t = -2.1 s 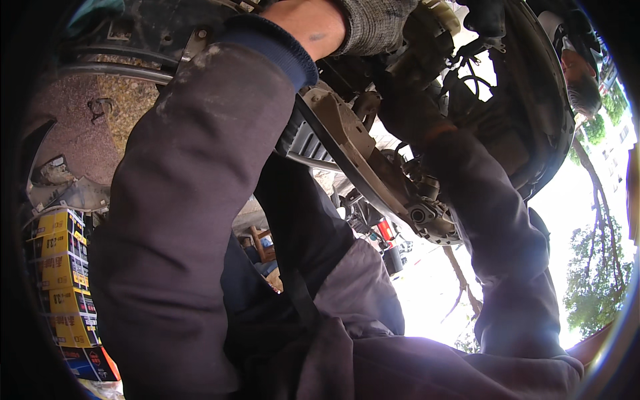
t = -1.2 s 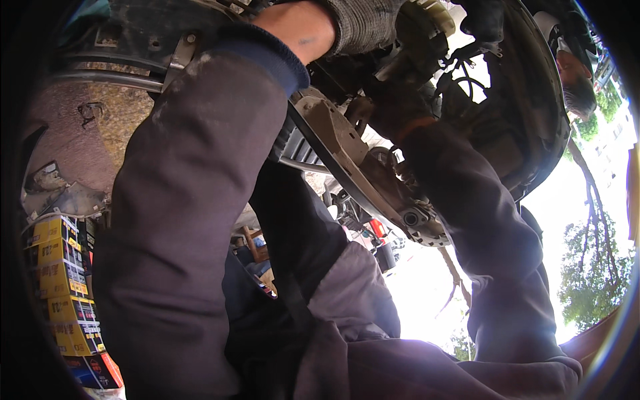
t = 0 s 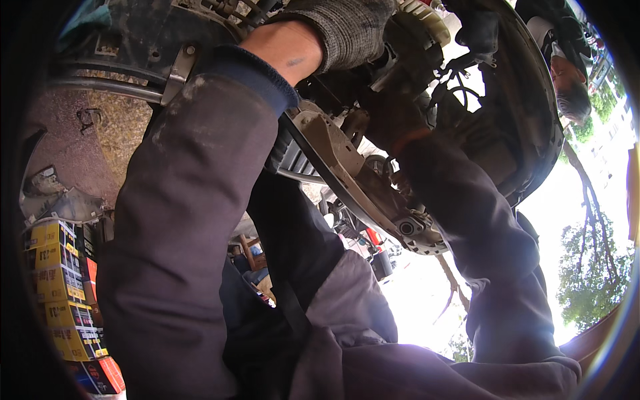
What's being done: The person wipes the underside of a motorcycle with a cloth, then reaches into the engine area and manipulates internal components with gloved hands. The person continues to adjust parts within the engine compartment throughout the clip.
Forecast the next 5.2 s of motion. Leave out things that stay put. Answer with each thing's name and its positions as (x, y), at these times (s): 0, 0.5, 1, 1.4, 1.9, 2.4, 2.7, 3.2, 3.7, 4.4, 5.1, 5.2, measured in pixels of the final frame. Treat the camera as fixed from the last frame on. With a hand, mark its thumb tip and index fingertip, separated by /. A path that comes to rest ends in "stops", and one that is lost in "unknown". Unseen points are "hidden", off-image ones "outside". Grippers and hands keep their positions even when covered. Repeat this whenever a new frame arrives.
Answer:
left hand: (372, 33)/(368, 22) (370, 33)/(364, 23) (369, 34)/(366, 22) (368, 35)/(362, 24) (354, 32)/(352, 23) (357, 34)/(347, 21) (353, 35)/(345, 27) (352, 32)/(348, 21) (348, 32)/(345, 23) (348, 30)/(342, 22) (354, 34)/(346, 25) (356, 33)/(347, 25)
right hand: (361, 115)/(360, 94) (354, 116)/(359, 93) (356, 115)/(359, 94) (357, 118)/(357, 93) (353, 110)/(352, 91) (355, 112)/(359, 101) (353, 109)/(354, 94) (353, 109)/(354, 92) (366, 113)/(360, 93) (376, 116)/(358, 91) (386, 133)/(371, 99) (386, 130)/(372, 97)

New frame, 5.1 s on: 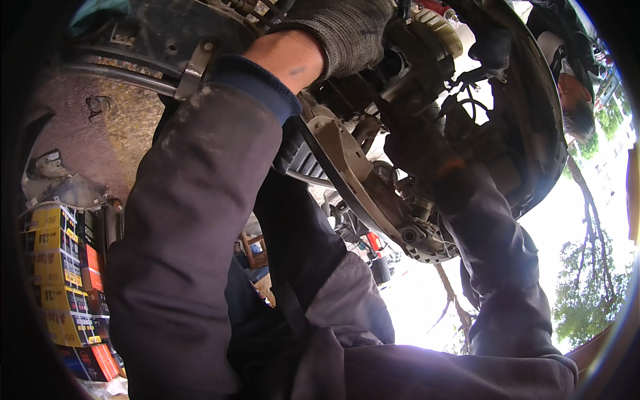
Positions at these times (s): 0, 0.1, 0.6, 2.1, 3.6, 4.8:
left hand: (371, 42)/(364, 33) (373, 42)/(365, 33) (375, 43)/(366, 34) (365, 40)/(361, 31) (372, 41)/(365, 29) (356, 35)/(373, 12)
right hand: (395, 140)/(382, 106) (395, 138)/(383, 104) (388, 127)/(379, 98) (373, 118)/(366, 94) (374, 110)/(362, 91) (376, 113)/(367, 93)

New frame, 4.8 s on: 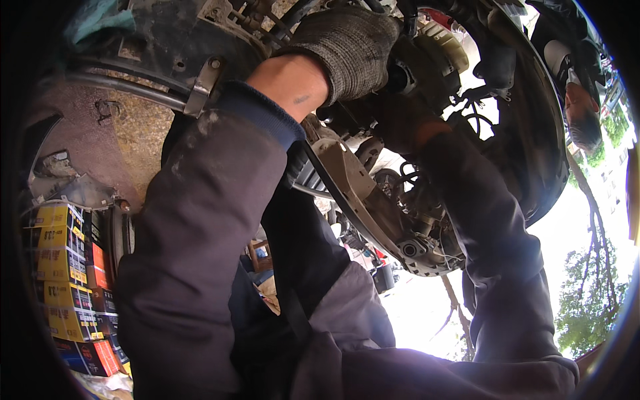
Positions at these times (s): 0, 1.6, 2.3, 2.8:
left hand: (361, 53)/(379, 28) (359, 57)/(362, 43) (360, 56)/(363, 43) (339, 72)/(343, 56)
right hand: (381, 128)/(372, 107) (369, 132)/(360, 113) (369, 138)/(363, 119) (371, 136)/(359, 112)

